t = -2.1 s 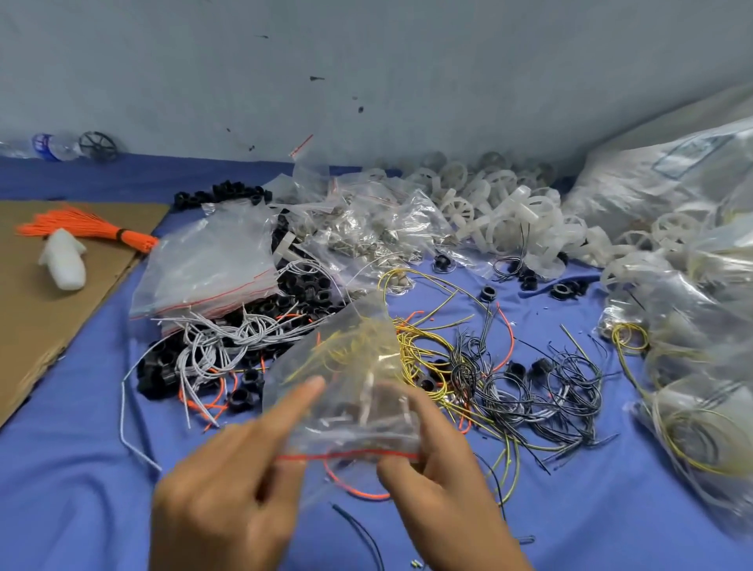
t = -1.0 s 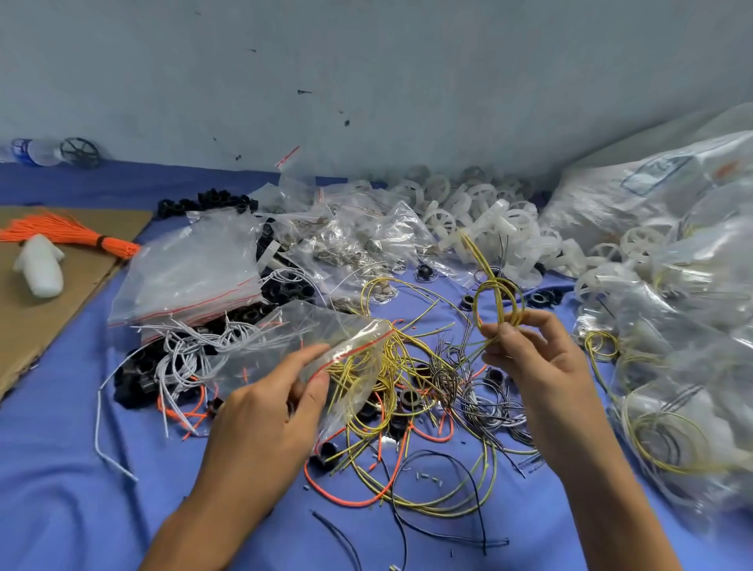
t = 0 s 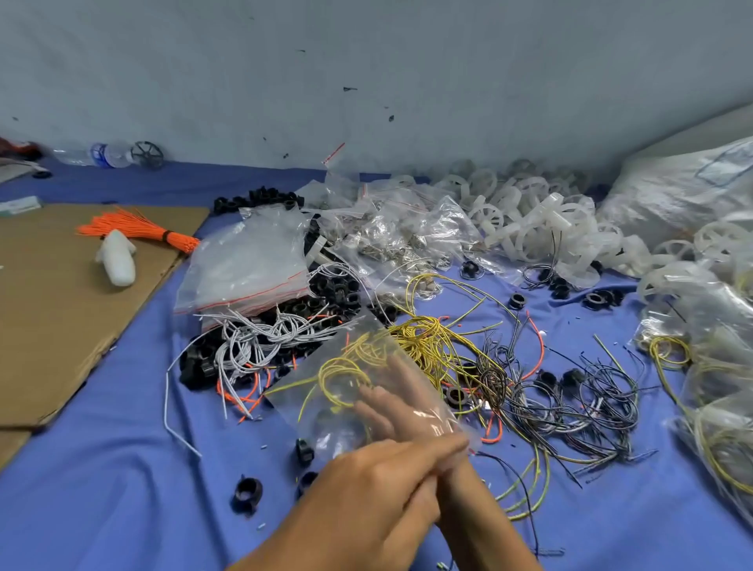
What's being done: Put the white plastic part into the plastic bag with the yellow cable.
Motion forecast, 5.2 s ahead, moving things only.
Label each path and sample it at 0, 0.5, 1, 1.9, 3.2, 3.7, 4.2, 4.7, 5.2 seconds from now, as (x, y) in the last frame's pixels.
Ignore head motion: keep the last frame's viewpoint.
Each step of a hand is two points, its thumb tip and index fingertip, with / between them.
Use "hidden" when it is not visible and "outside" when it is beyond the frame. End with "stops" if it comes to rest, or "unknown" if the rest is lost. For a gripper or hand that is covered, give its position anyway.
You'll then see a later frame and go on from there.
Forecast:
clear zip bag with red seal: (365, 394) (408, 428) (429, 349) (426, 348) (424, 381) (424, 383) stops
coiled yellow cable: (341, 379) (373, 368) (410, 335) (412, 332) (408, 346) stops
coiled white cable: hidden (291, 331) (286, 320) (416, 383) (412, 358) (411, 342) (410, 345) (410, 345) hidden
coiled black cable: hidden hidden hidden (540, 395) (540, 415) (550, 375) (597, 318) (505, 492) outside
left hand: (443, 481)/(485, 429) (283, 339)/(274, 335) (267, 311)/(277, 318) (401, 425)/(385, 410) (420, 479)/(408, 441) (415, 483)/(405, 446) (402, 480)/(382, 439) (502, 524)/(510, 498) (499, 561)/(456, 548)
right hand: (380, 432)/(378, 423) (374, 411)/(409, 326) (419, 456)/(400, 407) (420, 373)/(417, 363) (517, 425)/(530, 406) (582, 381)/(578, 381) (688, 330)/(674, 326) (554, 506)/(537, 473) outside

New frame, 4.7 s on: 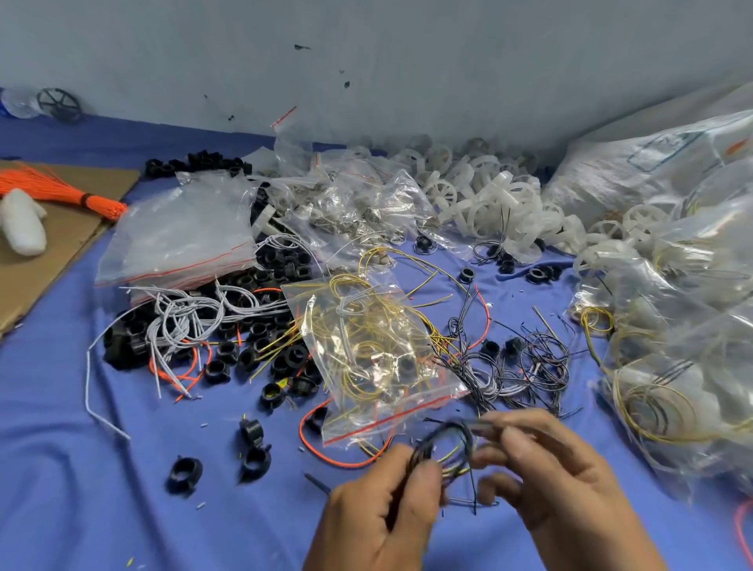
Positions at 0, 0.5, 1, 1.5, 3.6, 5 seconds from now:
clear zip bag with red seal: (372, 359) (372, 359) (369, 348) (361, 343) (371, 354) hidden
coiled white cable: (355, 318) hidden hidden hidden (332, 304) hidden
coiled black cable: (445, 450) (441, 543) (439, 410) (387, 403) (391, 358) hidden
black plastic ring clip: (185, 474) (185, 474) (185, 474) (185, 474) (194, 457) hidden
pair of black plastic ring clips: (254, 451) (254, 451) (254, 451) (254, 451) (232, 461) hidden
left hand: (439, 479)/(449, 456) (439, 515)/(400, 508) (371, 433)/(375, 404) (355, 420)/(351, 385) (253, 465)/(245, 439) unknown
right hand: (488, 459)/(476, 431) (460, 525)/(442, 529) (458, 415)/(445, 418) (381, 408)/(377, 404) (401, 426)/(390, 399) unknown

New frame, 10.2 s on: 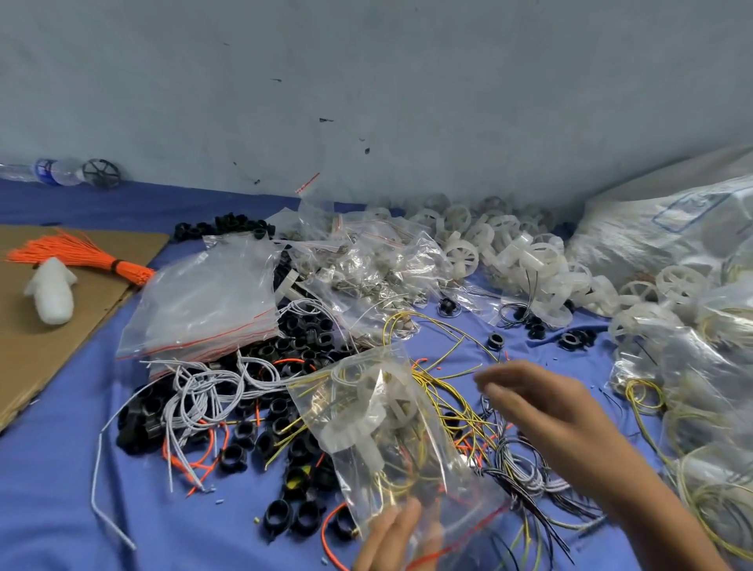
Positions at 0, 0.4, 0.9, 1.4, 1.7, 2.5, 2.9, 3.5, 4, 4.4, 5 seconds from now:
clear zip bag with red seal: hidden hidden hidden (388, 441) (396, 449) (398, 452) (405, 369) (433, 504) (436, 529) (431, 525) (446, 536)
white plastic wheel: hidden hidden hidden (399, 415) (397, 409) (385, 394) hidden hidden hidden hidden hidden
white plastic wheel: hidden hidden hidden (368, 440) (363, 445) (358, 419) (386, 439) outside (403, 567) (402, 563) outside
small bag of metal parts: (359, 277) (382, 312) (436, 392) outside (416, 484) (407, 464) hidden hidden hidden hidden hidden

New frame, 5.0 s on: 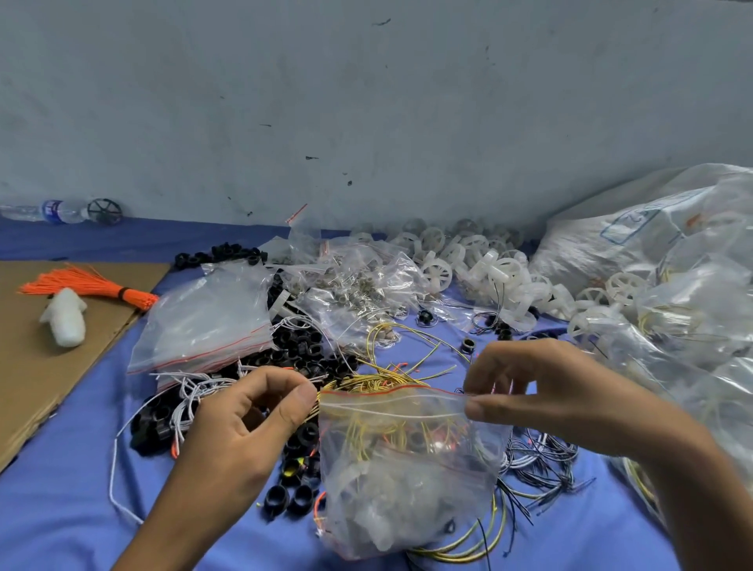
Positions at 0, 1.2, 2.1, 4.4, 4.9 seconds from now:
clear zip bag with red seal: (406, 471) (394, 446) (445, 463) hidden (643, 363)
white plastic wheel: (371, 506) (373, 483) hidden hidden hidden
left hand: (323, 388)/(316, 391) (308, 382)/(299, 365) (454, 394)/(437, 398) unknown
right hand: (468, 411)/(469, 395) (475, 379)/(478, 386) (460, 389)/(462, 401) unknown

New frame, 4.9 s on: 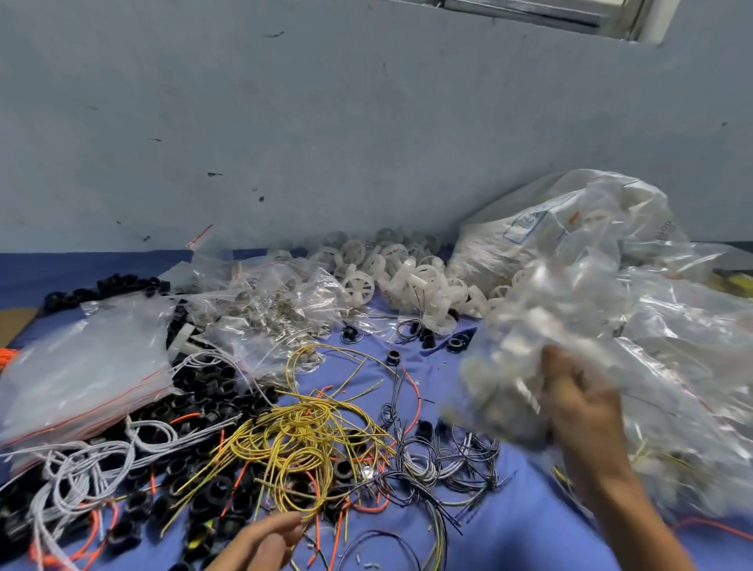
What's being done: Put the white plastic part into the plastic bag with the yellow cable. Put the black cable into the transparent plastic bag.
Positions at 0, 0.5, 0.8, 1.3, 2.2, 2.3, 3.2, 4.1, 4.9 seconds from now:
clear zip bag with red seal: (529, 365) (501, 361) stops
clear zip bag with red seal: (85, 377) (85, 377) (85, 377) (88, 364) (239, 512) (240, 512) (239, 468) (221, 470) (229, 475)
coiled yellow cable: hidden hidden hidden hidden hidden hidden (326, 426) (310, 413) (314, 494)
left hand: (277, 546)/(294, 537) (237, 550)/(258, 539) (148, 453)/(165, 438) (63, 387)/(72, 389) (268, 474)/(266, 485) (286, 486)/(275, 492) (217, 511)/(234, 472) (231, 509)/(235, 483) (251, 463)/(264, 429)
right hand: (547, 345)/(534, 381) (465, 341)/(469, 319) (481, 358)/(497, 343) (430, 438)/(436, 413) (297, 514)/(317, 535) (296, 516)/(321, 536) (294, 527)/(336, 554) (322, 396)/(335, 406) (355, 481)/(336, 466)

